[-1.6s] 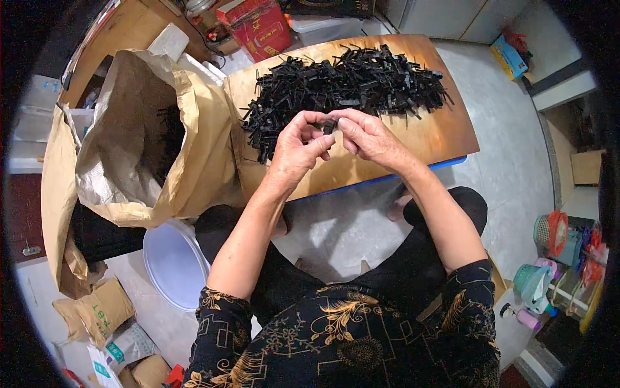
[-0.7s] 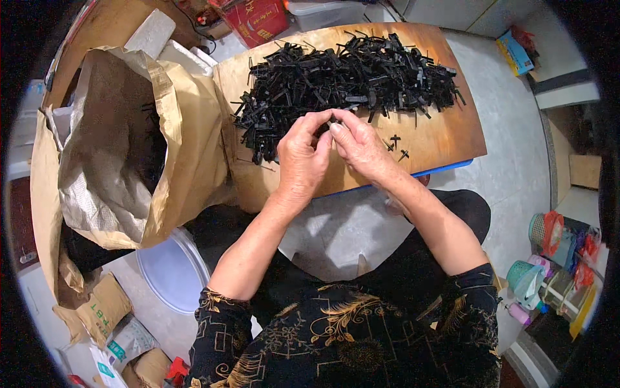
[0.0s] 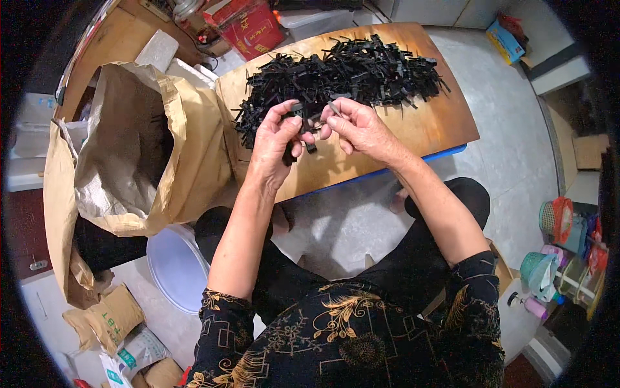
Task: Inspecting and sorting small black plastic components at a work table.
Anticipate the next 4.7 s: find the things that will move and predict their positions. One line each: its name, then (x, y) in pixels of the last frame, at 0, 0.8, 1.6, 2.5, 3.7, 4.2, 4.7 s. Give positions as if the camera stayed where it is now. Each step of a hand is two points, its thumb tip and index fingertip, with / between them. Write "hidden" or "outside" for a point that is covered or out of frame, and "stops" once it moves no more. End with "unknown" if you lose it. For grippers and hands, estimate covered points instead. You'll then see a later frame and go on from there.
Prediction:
bunch of black plastic parts: (297, 126) (323, 130) (302, 126) (305, 137) (313, 135) (312, 137) (290, 122)
left hand: (301, 116)/(299, 104) (334, 142)/(330, 121) (312, 131)/(304, 120) (319, 122)/(316, 122) (330, 141)/(320, 127) (326, 145)/(317, 130) (307, 115)/(298, 107)
right hand: (328, 119)/(324, 119) (329, 129)/(334, 141) (312, 127)/(313, 130) (353, 112)/(354, 109) (335, 133)/(337, 143) (326, 138)/(328, 146) (323, 118)/(320, 117)

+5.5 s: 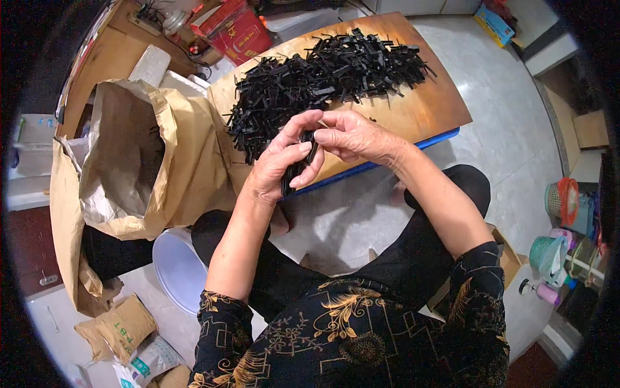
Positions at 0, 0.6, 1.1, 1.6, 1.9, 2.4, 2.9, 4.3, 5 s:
bunch of black plastic parts: (300, 158) (300, 135) (299, 124) (295, 124) (293, 128) (190, 233) (169, 252) hidden hidden
bunch of black plastic parts: hidden hidden hidden hidden hidden hidden hidden (315, 147) (299, 131)
left hand: (310, 145)/(319, 114) (317, 137)/(317, 118) (302, 128)/(301, 112) (301, 128)/(300, 112) (297, 130)/(296, 115) (198, 222)/(190, 206) (178, 244)/(169, 235) (313, 145)/(323, 127) (313, 137)/(306, 124)
right hand: (317, 133)/(307, 134) (316, 122)/(315, 124) (312, 119)/(303, 115) (305, 119)/(297, 114) (300, 124)/(294, 119) (333, 95)/(333, 81) (337, 89)/(343, 83) (323, 137)/(315, 126) (312, 132)/(316, 140)

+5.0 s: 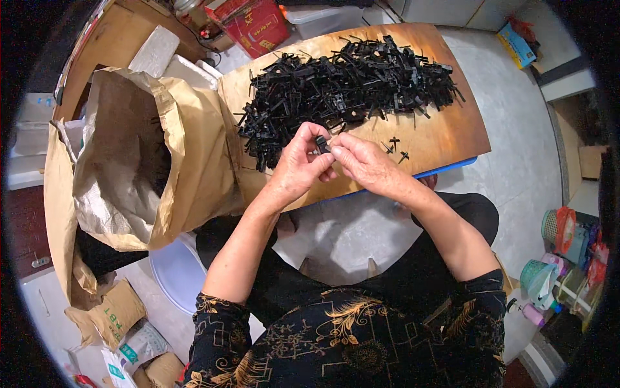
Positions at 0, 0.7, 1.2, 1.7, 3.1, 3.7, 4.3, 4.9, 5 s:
bunch of black plastic parts: (323, 145) (312, 134) (326, 142) (347, 145) (306, 137) (270, 135) (315, 166) (315, 155) (311, 152)
left hand: (337, 154)/(330, 139) (322, 140)/(315, 125) (323, 139)/(332, 117) (347, 155)/(354, 132) (307, 140)/(310, 118) (260, 120)/(264, 117) (337, 136)/(324, 117) (333, 125)/(311, 108) (327, 123)/(317, 106)
right hand: (337, 149)/(338, 157) (325, 137)/(323, 135) (344, 137)/(342, 135) (348, 141)/(342, 143) (310, 134)/(301, 128) (364, 108)/(366, 103) (353, 130)/(355, 133) (352, 128)/(350, 127) (348, 135)/(343, 130)

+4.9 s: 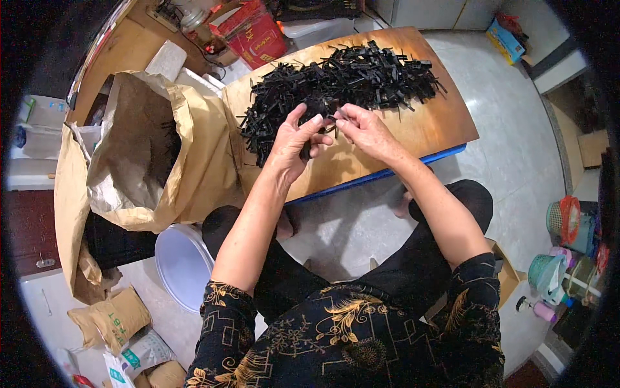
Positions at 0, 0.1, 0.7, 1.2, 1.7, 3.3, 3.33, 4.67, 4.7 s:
bunch of black plastic parts: (306, 147) (301, 144) (304, 128) (309, 133) (305, 128) (317, 125) (317, 125) (262, 138) (263, 138)
left hand: (318, 118)/(303, 108) (313, 115)/(307, 105) (317, 130)/(308, 118) (320, 138)/(312, 128) (314, 131)/(306, 119) (317, 132)/(317, 115) (318, 132)/(317, 115) (256, 112)/(258, 108) (256, 112)/(258, 110)
right hand: (338, 122)/(337, 121) (335, 128)/(331, 125) (324, 128)/(324, 129) (320, 134)/(322, 138) (315, 128)/(317, 131) (329, 123)/(320, 122) (328, 125)/(320, 122) (308, 160)/(319, 148) (309, 158)/(319, 147)

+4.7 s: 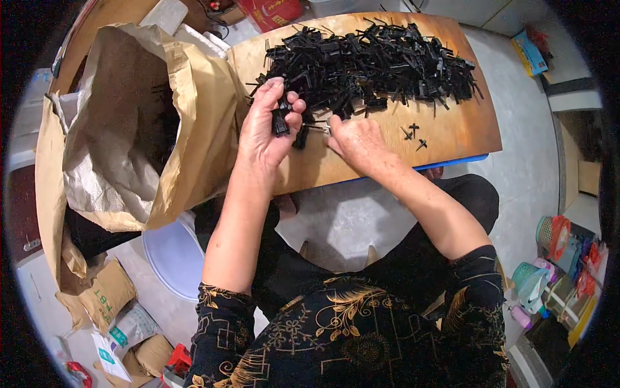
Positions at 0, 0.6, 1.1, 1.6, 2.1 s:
bunch of black plastic parts: (281, 115) (301, 132) (304, 133) (316, 148) (322, 164)
black plastic part with stem: (301, 138) (301, 138) (330, 148) (353, 111) (356, 144)
left hand: (277, 83)/(278, 80) (299, 85)/(307, 102) (310, 91)/(318, 100) (340, 106)/(349, 112) (354, 126)/(372, 121)
right hand: (328, 142)/(341, 130) (354, 115)/(362, 116) (333, 159)/(341, 144) (364, 120)/(362, 105) (372, 143)/(360, 125)

